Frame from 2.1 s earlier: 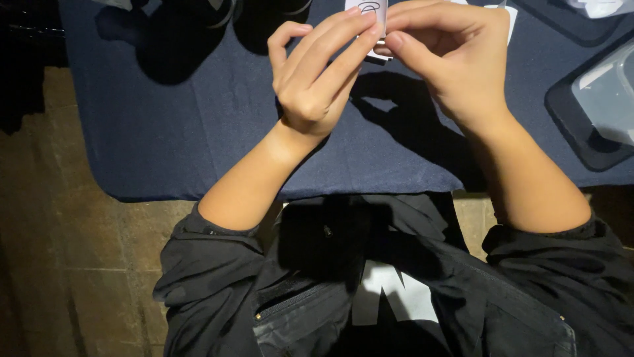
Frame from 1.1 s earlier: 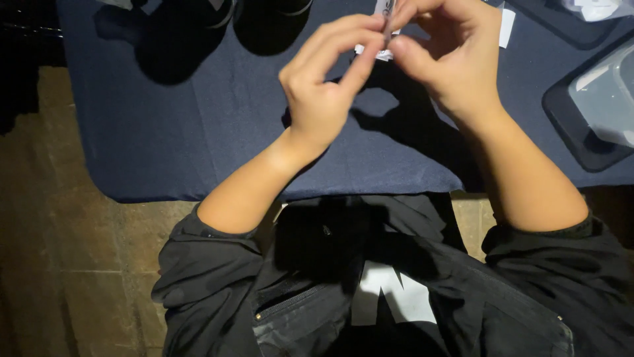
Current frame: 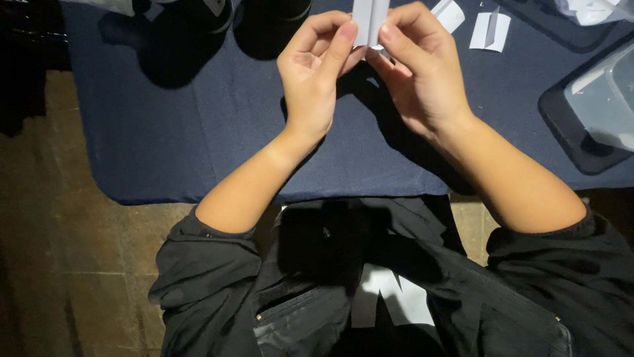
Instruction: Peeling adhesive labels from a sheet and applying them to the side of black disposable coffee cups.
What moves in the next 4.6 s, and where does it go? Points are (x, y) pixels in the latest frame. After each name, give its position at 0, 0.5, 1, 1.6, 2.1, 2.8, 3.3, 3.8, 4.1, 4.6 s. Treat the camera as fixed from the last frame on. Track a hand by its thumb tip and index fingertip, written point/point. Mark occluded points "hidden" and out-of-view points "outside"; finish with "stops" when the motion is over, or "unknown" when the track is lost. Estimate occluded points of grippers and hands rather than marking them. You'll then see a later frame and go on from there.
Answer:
white MC logo label: (369, 22) (369, 18) (376, 27) (402, 11) (416, 3) hidden hidden hidden hidden hidden
white MC logo label: (375, 57) (375, 57) (375, 57) (375, 57) (380, 49) (371, 31) (360, 25) (346, 25) (351, 27) (345, 26)
left hand: (352, 29)/(351, 24) (371, 40)/outside (371, 39)/outside (375, 47)/(363, 2) (365, 64)/(363, 61) (361, 51)/(368, 50) (375, 46)/(375, 22) (357, 51)/(372, 39) (354, 53)/(373, 45) (357, 53)/(374, 44)
right hand: (381, 29)/(389, 35) (377, 35)/(388, 38) (376, 30)/(385, 23) unknown

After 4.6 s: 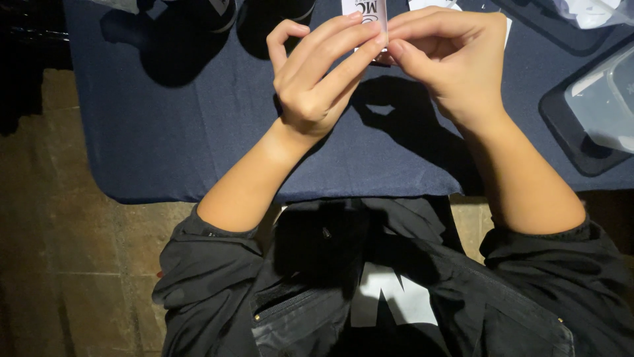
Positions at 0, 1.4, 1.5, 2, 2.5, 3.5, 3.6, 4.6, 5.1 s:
white MC logo label: (366, 15) (383, 11) (383, 11) (388, 14) (378, 11) (379, 21) (383, 24) (385, 22) (386, 16)
left hand: (365, 49)/(382, 41) (375, 43)/(378, 41) (376, 42)/(376, 42) (363, 40)/(380, 25) (373, 36)/(376, 26) (371, 40)/outside (371, 37)/outside (372, 34)/(328, 29) (384, 70)/(393, 20)
right hand: (385, 41)/(386, 38) (381, 33)/(391, 25) (382, 33)/(389, 32) (388, 24)/(397, 31) (377, 39)/(393, 24) (377, 32)/(394, 2) (377, 28)/(388, 19) (394, 29)/(408, 15) unknown

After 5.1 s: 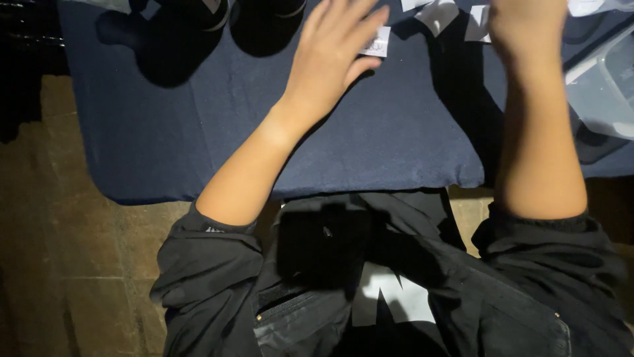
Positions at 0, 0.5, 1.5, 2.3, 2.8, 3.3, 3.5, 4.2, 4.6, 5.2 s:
white MC logo label: (377, 10) (379, 6) hidden (363, 29) stops
white MC logo label: (375, 43) (352, 50) (345, 9) (355, 8) (343, 10) (343, 11) (343, 11) (343, 11) (358, 13) (360, 22)
left hand: (378, 65)/(384, 14) (351, 71)/(346, 64) (361, 38)/(356, 16) (343, 22)/(346, 16) (347, 45)/(363, 33) (349, 44)/(365, 35) (350, 45)/(364, 33) (350, 38)/(365, 30) (365, 35)/(364, 32) (350, 28)/(350, 27)

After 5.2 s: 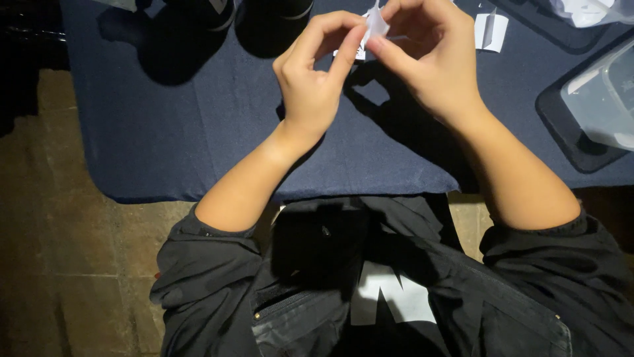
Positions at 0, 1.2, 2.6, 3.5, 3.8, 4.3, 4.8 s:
white MC logo label: (374, 24) (370, 20) (380, 20) (389, 75) stops
white MC logo label: (353, 52) (353, 52) (353, 52) (367, 32) (385, 18) (366, 12) (355, 12)
left hand: (360, 30)/(360, 29) (366, 42)/(367, 33) (369, 32)/outside (348, 40)/(349, 42) (366, 43)/(368, 33) (351, 30)/(354, 16) (369, 45)/(367, 34)
right hand: (366, 38)/(383, 22) (369, 50)/(387, 18) (386, 24)/(406, 31) (376, 45)/(389, 47) (370, 44)/(379, 35) (367, 37)/(370, 31) (372, 37)/(372, 34)

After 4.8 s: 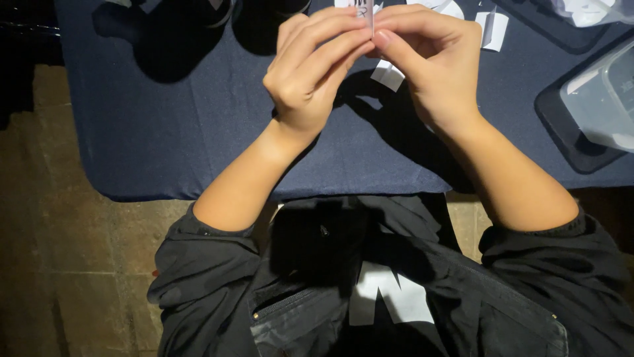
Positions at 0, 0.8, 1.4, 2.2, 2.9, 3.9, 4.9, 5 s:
white MC logo label: (357, 8) (365, 11) (364, 13) (374, 20) (378, 15) (376, 23) (379, 40) (391, 24)
left hand: (370, 42)/(368, 31) (356, 43)/(373, 36) (356, 42)/(373, 34) (355, 22)/(356, 22) (371, 32)/(373, 24) (371, 38)/(367, 17) (338, 27)/(349, 29) (310, 1)/outside
right hand: (373, 34)/(373, 31) (373, 38)/(379, 36) (376, 36)/(379, 33) (384, 15)/(390, 34) (377, 25)/(381, 30) (372, 29)/(386, 26) (384, 54)/(378, 44) (391, 40)/(385, 26)

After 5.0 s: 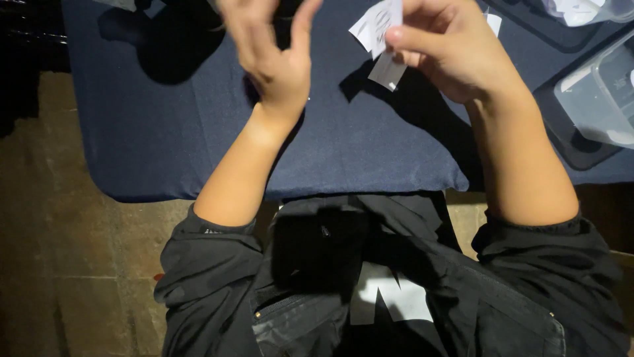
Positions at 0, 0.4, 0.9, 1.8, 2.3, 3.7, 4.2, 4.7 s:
white MC logo label: (384, 22) outside (388, 19) (379, 20) (380, 21) (376, 15) (374, 14) (368, 20)
short stack of black paper cups: (284, 8) outside (333, 5) (343, 8) (345, 3) (345, 12) (343, 10) (340, 7)
left hand: (307, 2)/outside outside (335, 6)/outside (339, 10)/outside (337, 6)/outside (339, 10)/outside (363, 29)/outside (361, 15)/outside
right hand: (385, 38)/(379, 25) (402, 2)/(401, 2) (389, 15)/(394, 9) (384, 17)/(389, 12) (384, 18)/(391, 15) (384, 10)/(394, 10) (382, 12)/(394, 11) outside/(380, 4)

